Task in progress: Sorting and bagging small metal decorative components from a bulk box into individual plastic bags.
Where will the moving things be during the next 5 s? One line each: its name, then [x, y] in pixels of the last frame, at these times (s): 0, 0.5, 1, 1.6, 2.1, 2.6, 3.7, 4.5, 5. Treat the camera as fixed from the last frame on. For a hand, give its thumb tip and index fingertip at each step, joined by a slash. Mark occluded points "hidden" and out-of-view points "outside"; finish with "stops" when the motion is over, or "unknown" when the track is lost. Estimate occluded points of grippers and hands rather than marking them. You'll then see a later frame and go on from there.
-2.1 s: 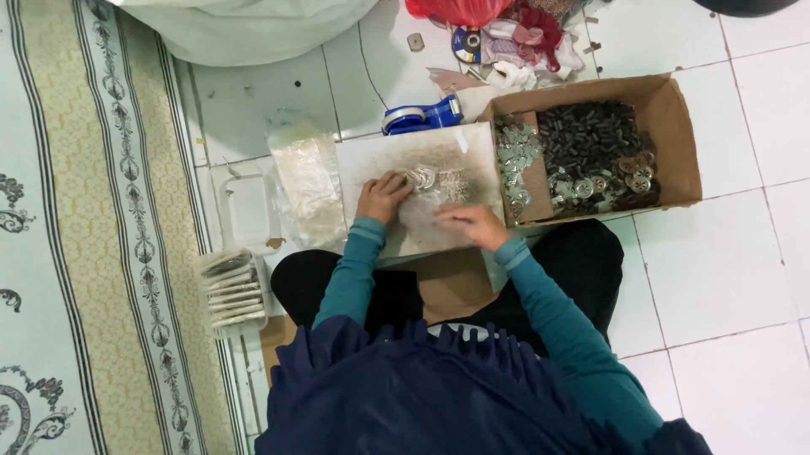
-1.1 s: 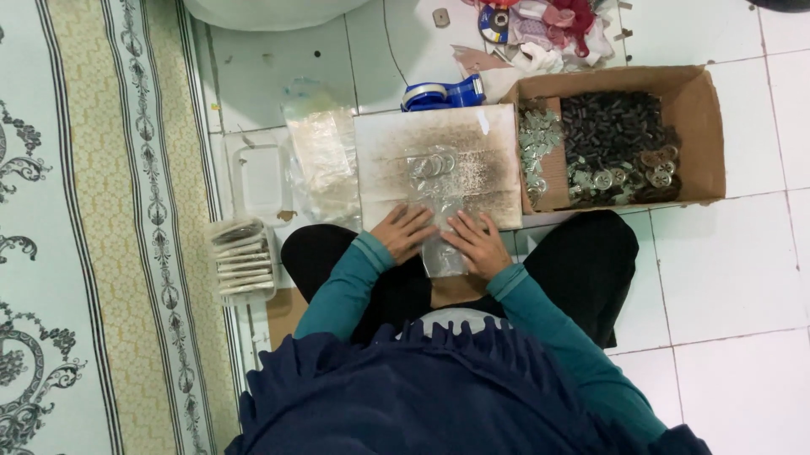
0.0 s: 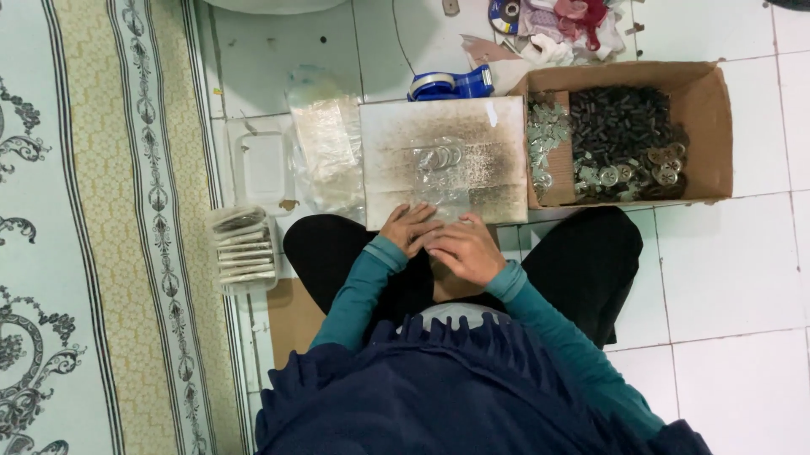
small clear plastic bag of metal rings: [442, 185] [443, 187] [441, 176] [440, 173] [445, 171] [442, 174] [441, 167] [445, 164] [443, 177]
left hand: [431, 234]/[442, 222] [435, 225]/[441, 213] [421, 206]/[411, 183] [451, 234]/[446, 189] [445, 230]/[447, 191] [435, 213]/[438, 204] [423, 182]/[419, 177] [431, 186]/[431, 184] [437, 199]/[439, 197]
right hand: [433, 248]/[431, 245] [468, 233]/[462, 216] [464, 200]/[477, 174] [460, 204]/[456, 181] [451, 215]/[452, 186] [453, 221]/[453, 191] [458, 184]/[469, 182] [453, 192]/[458, 189] [456, 201]/[459, 197]

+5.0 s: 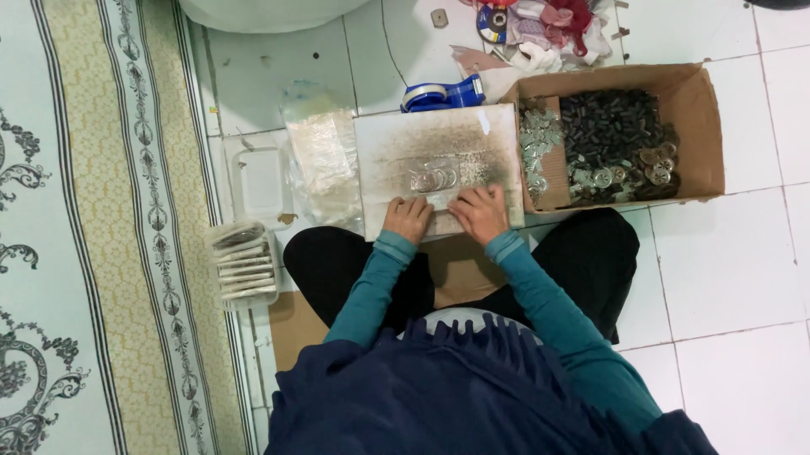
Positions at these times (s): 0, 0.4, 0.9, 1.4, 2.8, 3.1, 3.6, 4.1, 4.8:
left hand: [430, 207]/[432, 205] [428, 218]/[427, 215] [417, 214]/[409, 214] [418, 209]/[415, 208] [429, 209]/[429, 208] [433, 215]/[431, 206] [431, 202]/[433, 198] stops
right hand: [450, 209]/[452, 205] [452, 216]/[453, 214] [455, 206]/[459, 206] [454, 210]/[457, 206] [462, 206]/[459, 202] [461, 210]/[463, 200] [464, 197]/[468, 197] [463, 192]/[468, 191] [465, 94]/[465, 92]

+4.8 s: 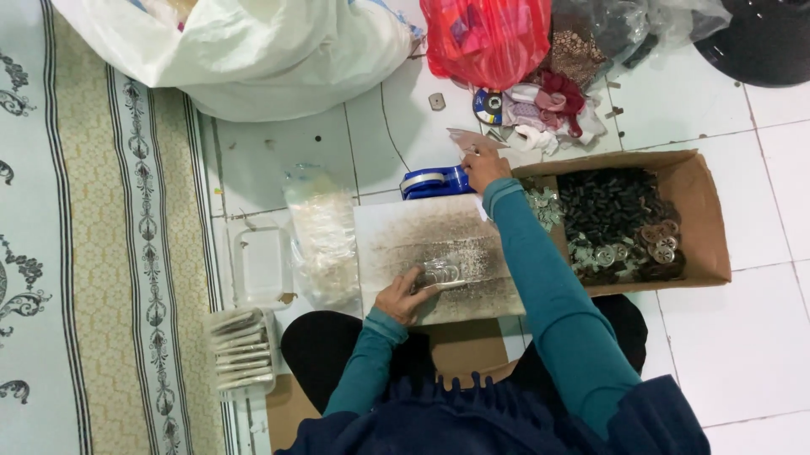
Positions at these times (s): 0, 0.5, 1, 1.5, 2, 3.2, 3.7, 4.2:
strip of clear tape: hidden hidden hidden [484, 156] [488, 155] [482, 155] [485, 151] [453, 246]
right hand: [465, 170]/[464, 168] [463, 171]/[464, 171] [466, 168]/[460, 150] [481, 168]/[483, 149] [488, 166]/[489, 147] [487, 160]/[489, 147] [489, 157]/[491, 138] [461, 260]/[444, 227]

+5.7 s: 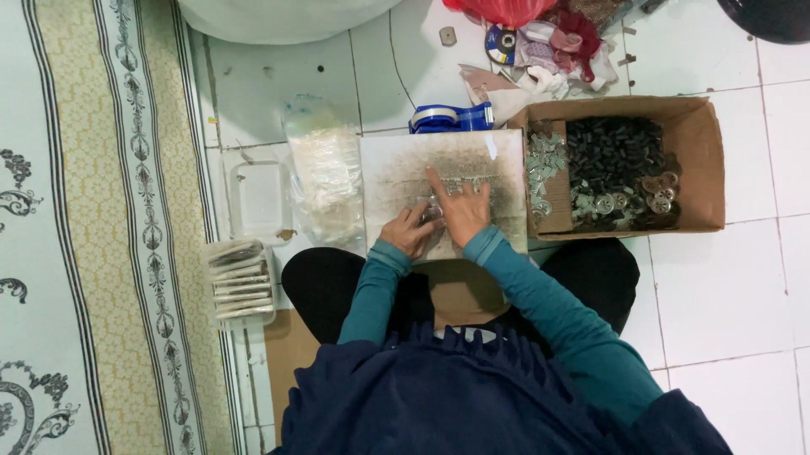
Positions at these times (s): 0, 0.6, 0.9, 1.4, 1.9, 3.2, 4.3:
small clear plastic bag of metal rings: [437, 211] [449, 209] [446, 212] [332, 253] [242, 313] [229, 316] [229, 316]
left hand: [432, 226]/[436, 223] [439, 227]/[440, 217] [439, 218]/[438, 209] [341, 232]/[341, 228] [247, 298]/[247, 287] [423, 217]/[421, 208] [505, 215]/[515, 196]
right hand: [451, 208]/[429, 167] [457, 195]/[465, 167] [446, 226]/[445, 209] [355, 236]/[348, 233] [266, 303]/[258, 300] [436, 214]/[441, 197] [573, 206]/[579, 190]

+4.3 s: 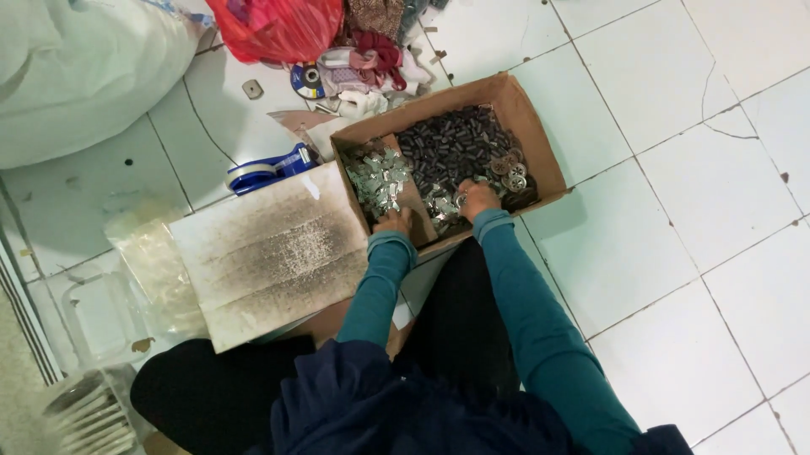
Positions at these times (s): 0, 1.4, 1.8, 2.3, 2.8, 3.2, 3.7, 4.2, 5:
round silver metal buckle: hidden [426, 210] [431, 205] [411, 190] [297, 221] [317, 209] [293, 223] stops
round silver metal buckle: hidden hidden hidden hidden hidden hidden hidden [424, 195] [300, 242]
left hand: [400, 241]/[401, 220] [414, 217]/[413, 203] [417, 207]/[417, 199] [410, 196]/[405, 181] [291, 228]/[287, 221] [311, 219]/[309, 211] [419, 214]/[418, 201] [413, 211]/[413, 196] [298, 249]/[293, 241]
right hand: [459, 210]/[460, 193] [425, 202]/[427, 199] [433, 204]/[428, 190] [419, 196]/[416, 181] [303, 223]/[298, 213] [330, 212]/[324, 203] [427, 197]/[423, 184] [428, 197]/[424, 189] [304, 244]/[304, 235]

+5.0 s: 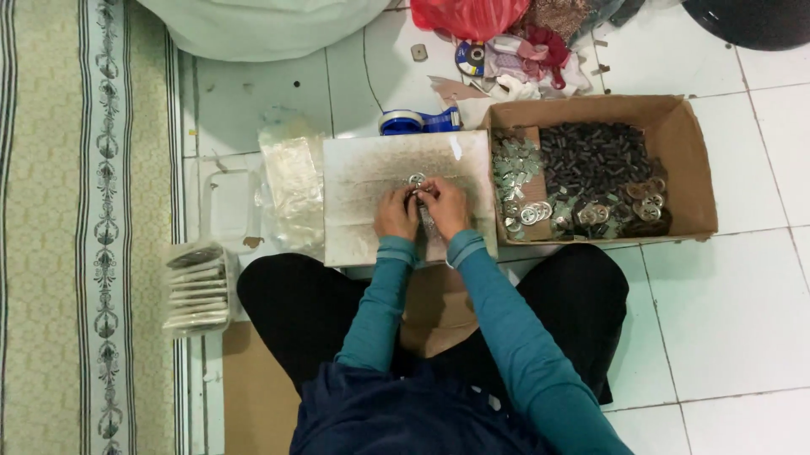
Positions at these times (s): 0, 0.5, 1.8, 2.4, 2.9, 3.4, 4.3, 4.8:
round silver metal buckle: hidden hidden [526, 168] [421, 204] stops
round silver metal buckle: hidden hidden hidden hidden hidden hidden [462, 163] [423, 177]
left hand: [415, 198]/[412, 190] [482, 194]/[487, 176] [517, 176]/[522, 165] [420, 210]/[411, 202] [478, 195]/[481, 183] [513, 199]/[512, 200] [460, 161]/[461, 151] [414, 169]/[413, 161]
right hand: [419, 197]/[421, 189] [490, 180]/[494, 172] [524, 175]/[528, 170] [422, 204]/[426, 198] [491, 185]/[495, 178] [540, 202]/[533, 189] [469, 162]/[472, 154] [426, 167]/[429, 161]

